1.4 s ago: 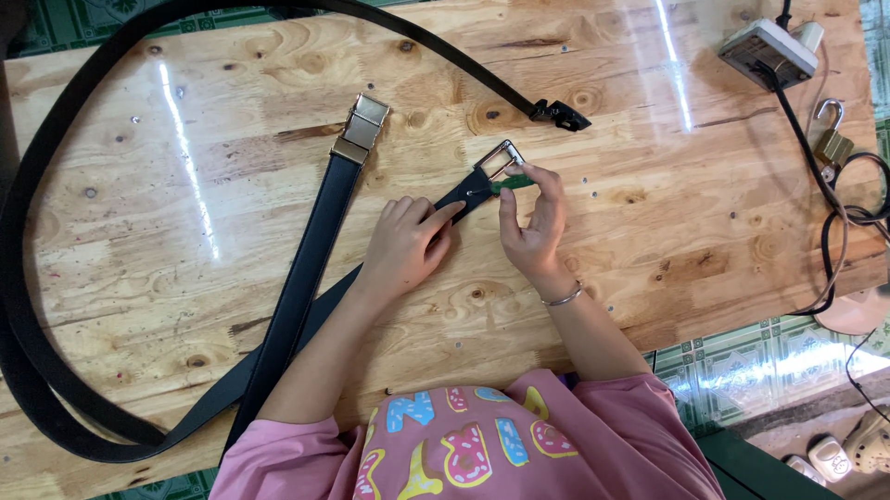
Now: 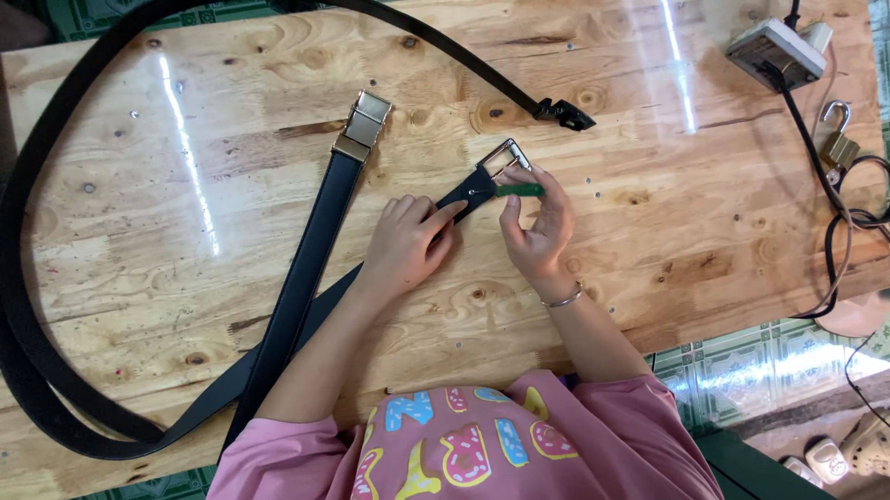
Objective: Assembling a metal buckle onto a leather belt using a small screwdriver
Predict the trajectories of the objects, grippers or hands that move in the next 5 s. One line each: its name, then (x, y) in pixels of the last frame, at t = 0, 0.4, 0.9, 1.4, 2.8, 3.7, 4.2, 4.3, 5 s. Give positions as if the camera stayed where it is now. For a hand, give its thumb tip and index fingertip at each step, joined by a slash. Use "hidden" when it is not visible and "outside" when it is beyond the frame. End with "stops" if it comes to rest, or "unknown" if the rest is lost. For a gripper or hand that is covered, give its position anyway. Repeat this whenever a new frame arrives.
right hand: (512, 193)/(535, 167) (499, 191)/(526, 175) (504, 190)/(544, 169) (507, 188)/(536, 171) (502, 189)/(533, 175) (495, 199)/(507, 177) (503, 199)/(520, 169) (528, 201)/(526, 165) (529, 197)/(525, 173)

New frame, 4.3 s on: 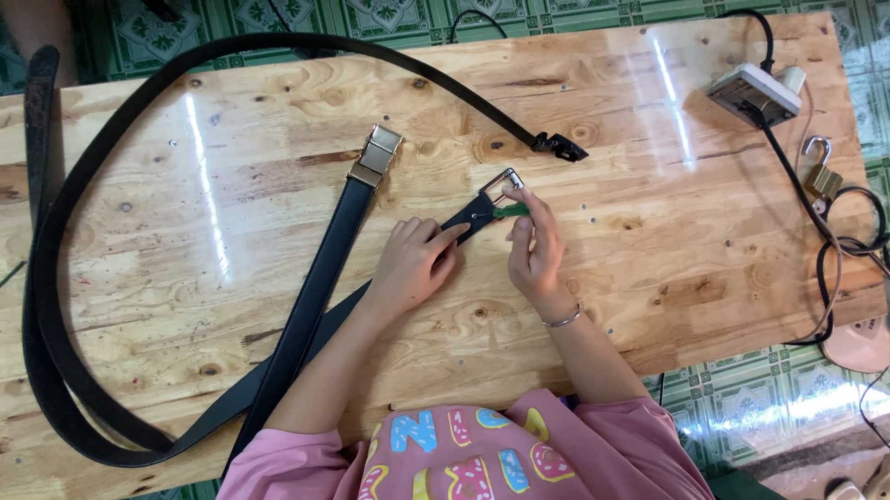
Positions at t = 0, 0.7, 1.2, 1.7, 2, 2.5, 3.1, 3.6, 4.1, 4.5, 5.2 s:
right hand: (524, 221)/(522, 189) (526, 218)/(522, 196) (520, 216)/(521, 195) (516, 218)/(516, 193) (504, 217)/(508, 200) (508, 219)/(515, 191) (529, 216)/(531, 184) (504, 218)/(515, 197) (514, 217)/(519, 194) (515, 220)/(517, 195) (521, 220)/(523, 190)

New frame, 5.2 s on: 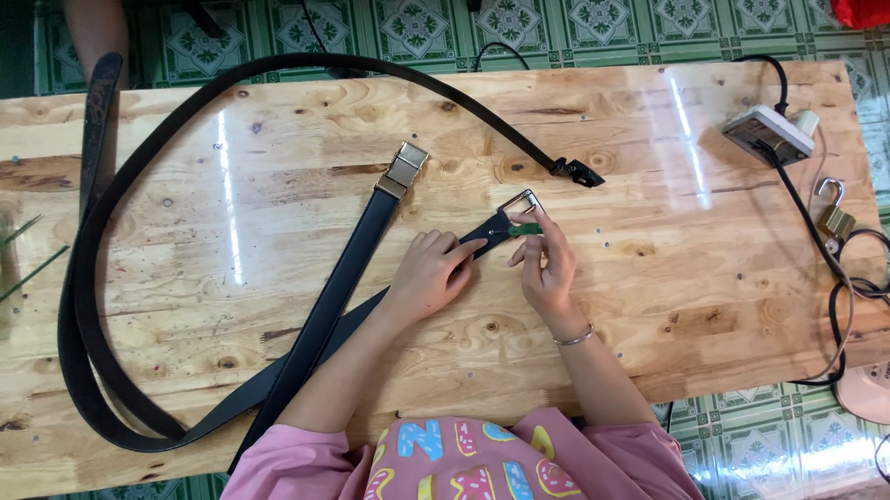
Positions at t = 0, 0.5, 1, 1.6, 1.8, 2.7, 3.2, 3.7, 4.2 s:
right hand: (537, 238)/(542, 209) (520, 240)/(528, 218) (532, 236)/(531, 214) (520, 234)/(526, 217) (527, 239)/(534, 208) (521, 235)/(524, 217) (520, 235)/(526, 219) (525, 237)/(533, 212) (535, 236)/(536, 207)

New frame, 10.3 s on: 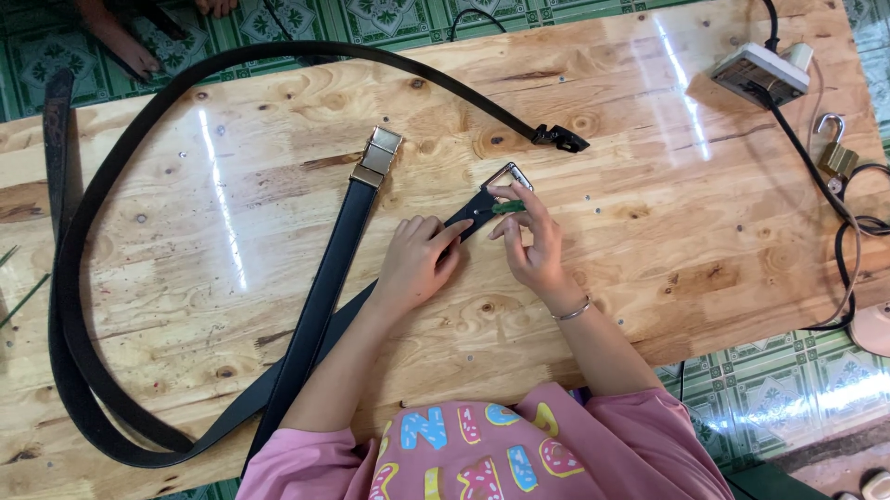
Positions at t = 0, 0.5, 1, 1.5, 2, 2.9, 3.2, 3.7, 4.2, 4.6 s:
small green screwdriver: (506, 208) (502, 205) (512, 208) (523, 204) (514, 206) (490, 218) (502, 214) (501, 209) (509, 207) (511, 204)
right hand: (512, 218)/(516, 183) (506, 214)/(508, 186) (505, 210)/(513, 188) (527, 209)/(541, 180) (519, 208)/(526, 182) (484, 226)/(490, 222) (505, 222)/(501, 201) (499, 217)/(501, 201) (511, 210)/(515, 186) (509, 208)/(518, 178)

